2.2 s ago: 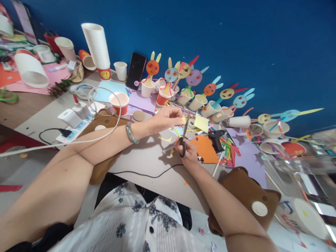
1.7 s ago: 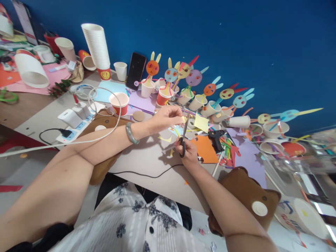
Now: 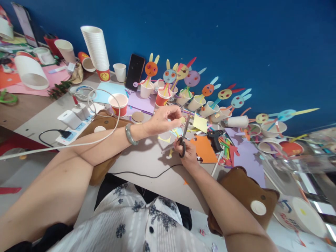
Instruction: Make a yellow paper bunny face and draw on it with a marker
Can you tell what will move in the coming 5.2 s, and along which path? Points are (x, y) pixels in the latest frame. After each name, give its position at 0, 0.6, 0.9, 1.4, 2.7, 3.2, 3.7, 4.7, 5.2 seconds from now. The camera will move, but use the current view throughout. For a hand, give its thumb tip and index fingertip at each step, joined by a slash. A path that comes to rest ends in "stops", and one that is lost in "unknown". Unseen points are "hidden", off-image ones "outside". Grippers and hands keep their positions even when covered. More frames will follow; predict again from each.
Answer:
black-handled scissors: (183, 137) (182, 139) (182, 139) (182, 139) (182, 138) (183, 139) (181, 142) (182, 138) (162, 153)
small yellow paper cutout: (182, 120) (182, 123) (183, 124) (182, 124) (183, 123) (182, 124) (179, 126) (177, 127) (158, 130)
left hand: (182, 121)/(177, 121) (183, 125)/(176, 124) (182, 125)/(176, 124) (181, 125)/(175, 124) (182, 125)/(177, 124) (183, 125)/(177, 124) (178, 128)/(174, 127) (175, 128)/(172, 127) (153, 128)/(155, 129)
right hand: (175, 144)/(176, 149) (178, 149)/(176, 151) (177, 148)/(177, 152) (175, 147)/(176, 151) (175, 147)/(177, 150) (178, 148)/(177, 152) (179, 153)/(177, 155) (174, 147)/(176, 152) (164, 157)/(172, 157)

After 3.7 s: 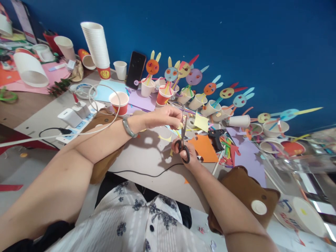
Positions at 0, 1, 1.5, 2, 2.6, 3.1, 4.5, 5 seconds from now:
black-handled scissors: (183, 141) (183, 137) (163, 152) (159, 154) (157, 156) (162, 152) (159, 156) (161, 158)
small yellow paper cutout: (181, 125) (179, 126) (158, 128) (145, 130) hidden hidden (144, 127) (144, 127)
left hand: (180, 126)/(175, 125) (177, 127)/(174, 126) (154, 127)/(156, 128) (144, 123)/(145, 126) (153, 124)/(153, 127) (153, 113)/(154, 115) (143, 111)/(148, 109) (146, 111)/(149, 111)
right hand: (180, 152)/(178, 154) (175, 146)/(177, 151) (165, 156)/(173, 156) (164, 157)/(168, 154) (162, 160)/(165, 154) (167, 154)/(172, 153) (165, 158)/(168, 154) (167, 162)/(169, 155)

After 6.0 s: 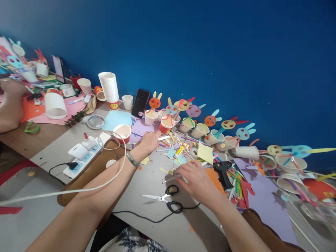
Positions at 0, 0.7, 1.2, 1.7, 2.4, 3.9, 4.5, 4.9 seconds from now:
right hand: (177, 175)/(177, 177) (168, 141)/(170, 144) (169, 144)/(170, 147) (174, 143)/(173, 145) (178, 143)/(176, 146) (180, 142)/(179, 141) (187, 141)/(184, 138) (178, 150)/(180, 150)

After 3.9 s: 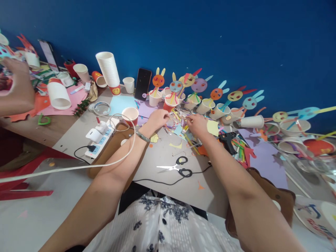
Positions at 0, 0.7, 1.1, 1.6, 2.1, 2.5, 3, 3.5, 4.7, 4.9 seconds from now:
thin pen refill: hidden hidden hidden hidden hidden (183, 123) (185, 122) (181, 129) stops
right hand: (187, 120)/(185, 119) (193, 118)/(190, 116) (185, 127)/(187, 127) (187, 127)/(187, 126) (192, 121)/(191, 121) (187, 125)/(187, 125) (189, 119)/(190, 120) (182, 129)/(182, 130) stops

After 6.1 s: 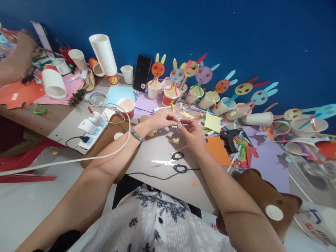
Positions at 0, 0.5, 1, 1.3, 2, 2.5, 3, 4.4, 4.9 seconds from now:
left hand: (177, 124)/(177, 124) (175, 120)/(175, 122) (184, 122)/(176, 125) (183, 126)/(177, 125) (178, 123)/(175, 125) (178, 122)/(177, 124) (179, 121)/(182, 115) (184, 127)/(177, 128) (176, 131)/(174, 133)
right hand: (177, 125)/(180, 121) (183, 122)/(185, 123) (182, 125)/(181, 125) (182, 125)/(182, 126) (178, 125)/(180, 127) (184, 121)/(185, 124) (180, 124)/(184, 128) (181, 124)/(184, 128) (179, 124)/(182, 130)

